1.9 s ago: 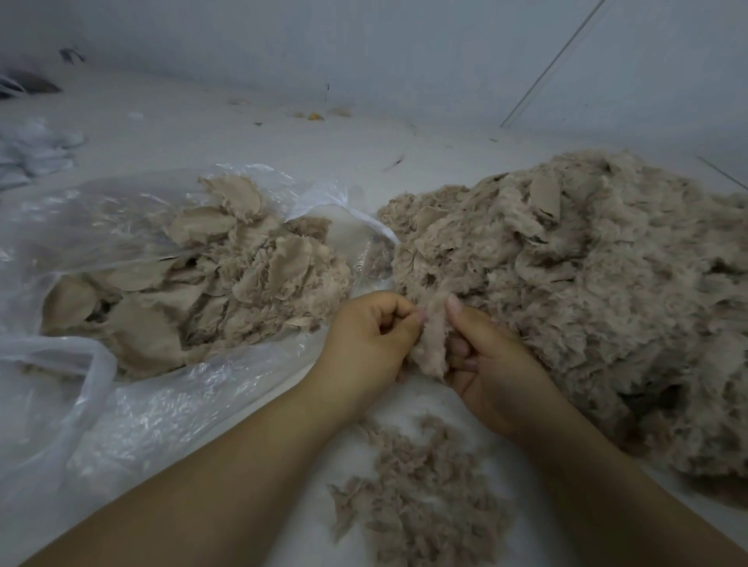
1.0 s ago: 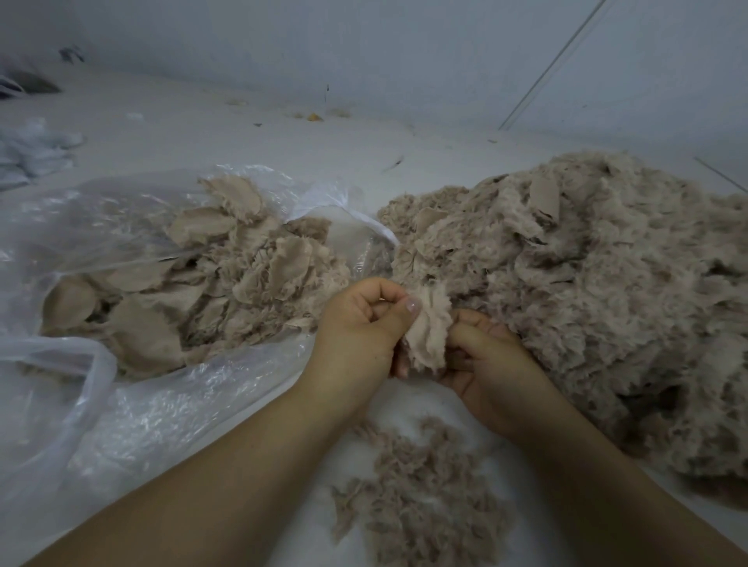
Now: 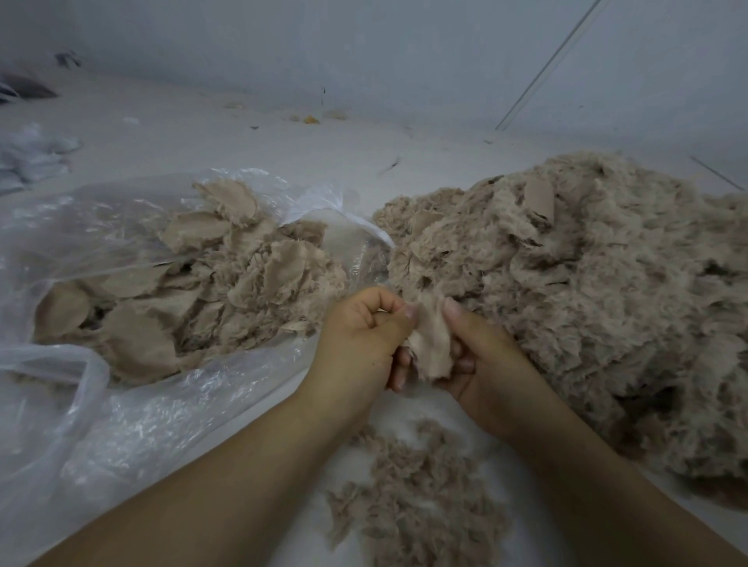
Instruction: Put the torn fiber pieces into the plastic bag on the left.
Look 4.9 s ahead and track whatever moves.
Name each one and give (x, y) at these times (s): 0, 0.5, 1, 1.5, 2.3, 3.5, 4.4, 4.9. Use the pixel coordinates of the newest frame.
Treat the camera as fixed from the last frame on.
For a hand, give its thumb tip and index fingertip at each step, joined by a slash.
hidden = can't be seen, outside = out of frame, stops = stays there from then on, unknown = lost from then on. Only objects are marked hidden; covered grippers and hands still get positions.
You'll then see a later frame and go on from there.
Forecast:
flat oval beige fiber piece: (429, 338) (428, 351) (421, 338) (372, 318) (297, 288) stops
left hand: (412, 306)/(413, 325) (420, 307)/(414, 315) (388, 278)/(386, 326) (329, 262)/(345, 265) (394, 300)/(419, 278) (409, 285)/(405, 271) (385, 324)/(382, 341) (390, 327)/(379, 343)
right hand: (432, 306)/(401, 339) (428, 322)/(406, 330) (430, 314)/(428, 336) (433, 316)/(416, 329) (431, 314)/(417, 327) (441, 304)/(430, 272) (438, 306)/(424, 297) (440, 300)/(427, 287)

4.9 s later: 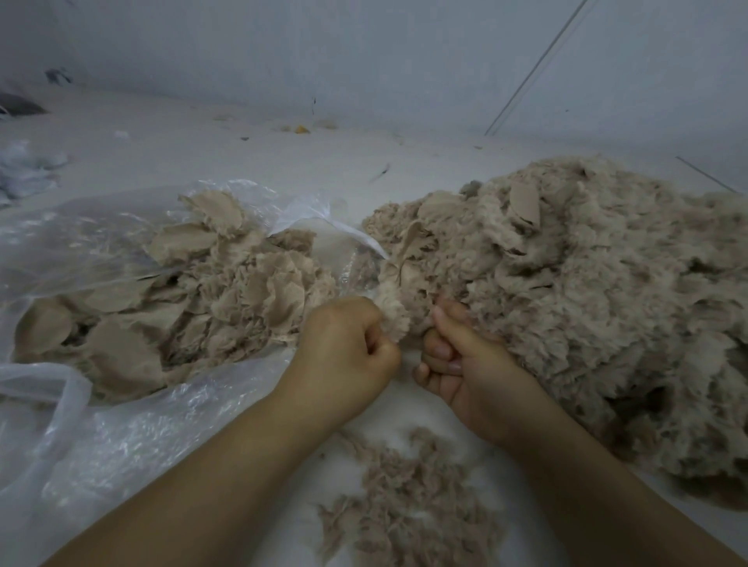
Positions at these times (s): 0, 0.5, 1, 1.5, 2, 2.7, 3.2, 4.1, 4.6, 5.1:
frayed beige fiber piece: (392, 313) (401, 317) (403, 329) (402, 310) (411, 333) (399, 341) (398, 345) (373, 313) (317, 307) (269, 302)
left hand: (379, 335)/(367, 352) (414, 336)/(408, 291) (411, 328)/(408, 316) (383, 316)/(394, 301) (410, 321)/(406, 330) (400, 310)/(400, 330) (388, 292)/(385, 322) (345, 294)/(378, 305) (278, 296)/(278, 302) (388, 308)/(388, 289)
right hand: (429, 306)/(417, 293) (416, 335)/(416, 336) (401, 351)/(401, 344) (432, 304)/(403, 341) (413, 335)/(415, 337) (411, 336)/(418, 335) (414, 334)/(404, 330) (415, 333)/(427, 350) (410, 334)/(406, 332) (417, 326)/(416, 325)

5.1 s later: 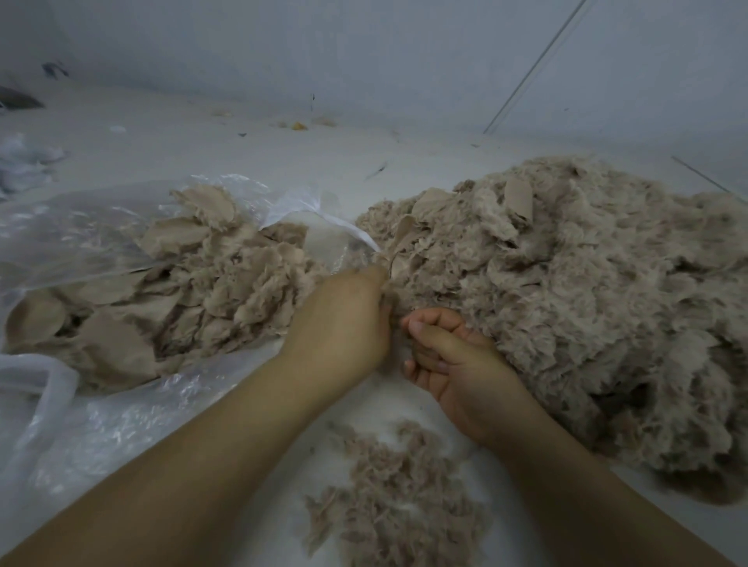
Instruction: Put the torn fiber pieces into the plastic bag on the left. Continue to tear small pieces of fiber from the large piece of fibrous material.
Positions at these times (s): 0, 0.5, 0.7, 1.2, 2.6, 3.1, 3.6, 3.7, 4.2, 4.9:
smooth beige fiber flake: hidden (399, 272) (395, 303) (388, 337) (386, 319) (382, 318) (376, 314) (373, 313) (387, 311) (370, 311)
left hand: (380, 304)/(380, 286) (392, 263)/(388, 286) (379, 298)/(379, 313) (374, 307)/(368, 308) (379, 310)/(372, 288) (362, 305)/(379, 288) (362, 293)/(359, 289) (349, 285)/(348, 278) (385, 326)/(381, 282) (359, 285)/(381, 285)
right hand: (408, 323)/(407, 321) (416, 311)/(406, 308) (420, 308)/(404, 282) (415, 312)/(393, 296) (395, 335)/(398, 338) (401, 326)/(398, 333) (399, 330)/(394, 342) (401, 331)/(396, 343) (399, 326)/(387, 323) (395, 336)/(390, 329)

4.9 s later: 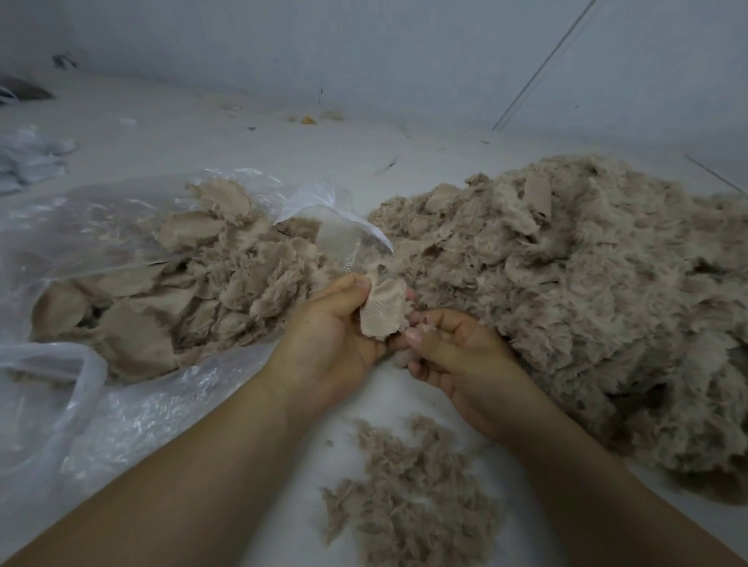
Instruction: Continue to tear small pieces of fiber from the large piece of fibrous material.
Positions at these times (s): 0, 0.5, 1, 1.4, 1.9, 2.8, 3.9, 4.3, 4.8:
smooth beige fiber flake: (385, 306) (377, 321) (353, 309) (386, 329) (414, 345) (418, 337) (296, 249) (293, 280) (293, 280)
ragged beige fiber clump: (407, 354) (409, 347) (416, 340) (415, 353) hidden hidden (405, 358) (406, 358) (407, 343)
left hand: (375, 281)/(396, 281) (378, 292)/(383, 290) (350, 282)/(340, 288) (389, 301)/(385, 309) (402, 316)/(400, 314) (415, 359)/(388, 364) (319, 291)/(312, 292) (323, 299)/(321, 310) (411, 316)/(404, 337)
right hand: (410, 332)/(404, 325) (413, 321)/(414, 328) (422, 318)/(429, 320) (429, 306)/(437, 318) (415, 321)/(415, 321) (420, 317)/(400, 318) (410, 324)/(414, 326) (415, 328)/(415, 327) (418, 314)/(400, 319)

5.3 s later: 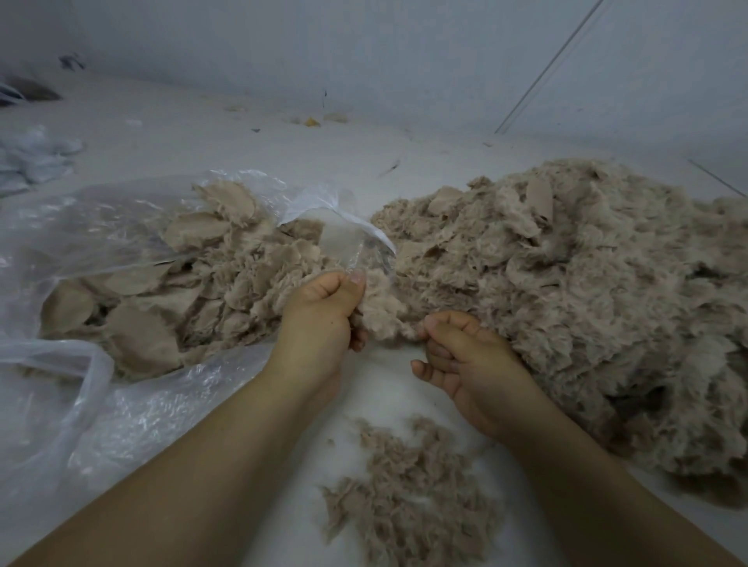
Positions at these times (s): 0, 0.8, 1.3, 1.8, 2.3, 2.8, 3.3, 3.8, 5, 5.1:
ragged beige fiber clump: (383, 309) (396, 324) (394, 329) (394, 349) (397, 359) (409, 366) (392, 344) (384, 320) (401, 371) (399, 360)
left hand: (361, 273)/(367, 308) (395, 318)/(388, 309) (378, 328)/(403, 306) (413, 317)/(405, 328) (406, 333)/(404, 339) (417, 351)/(411, 360) (386, 314)/(380, 330) (369, 294)/(365, 305) (421, 317)/(414, 332) (399, 304)/(407, 317)
right hand: (423, 318)/(421, 327) (418, 322)/(409, 317) (407, 331)/(400, 315) (409, 333)/(408, 334) (415, 332)/(418, 327) (415, 334)/(412, 330) (418, 315)/(416, 340) (412, 330)/(423, 337) (399, 347)/(401, 357) (404, 344)/(402, 352)

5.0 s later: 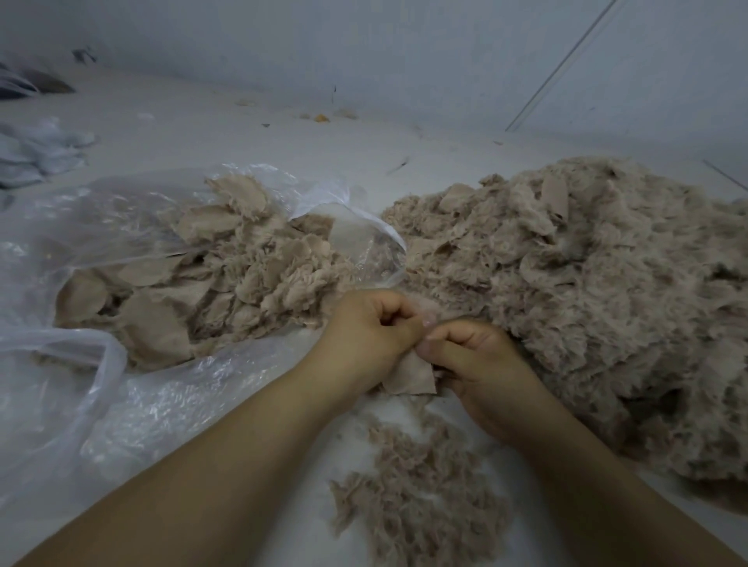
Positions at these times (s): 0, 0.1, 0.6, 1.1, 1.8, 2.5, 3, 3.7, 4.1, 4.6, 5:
ragged beige fiber clump: (411, 367) (409, 356) (419, 343) (427, 344) (421, 329) (426, 328) (428, 334) (383, 278) (331, 272) (307, 273) (307, 273)
small beige fiber scrap: hidden hidden hidden hidden hidden hidden hidden (415, 334) (415, 334) (419, 336) (398, 300)
left hand: (432, 314)/(425, 329) (409, 300)/(418, 313) (421, 331)/(394, 344) (409, 294)/(403, 337) (409, 290)/(387, 333) (431, 358)/(404, 365) (435, 394)/(408, 397) (373, 280)/(366, 297) (295, 293)/(297, 289) (413, 322)/(409, 333) (374, 292)/(381, 302)
right hand: (410, 343)/(412, 353) (414, 340)/(413, 349) (432, 325)/(435, 336) (428, 318)/(402, 327) (440, 311)/(413, 321) (445, 304)/(410, 317) (443, 312)/(415, 336) (442, 306)/(441, 343) (447, 308)/(442, 349) (449, 302)/(442, 339) (446, 303)/(424, 305)

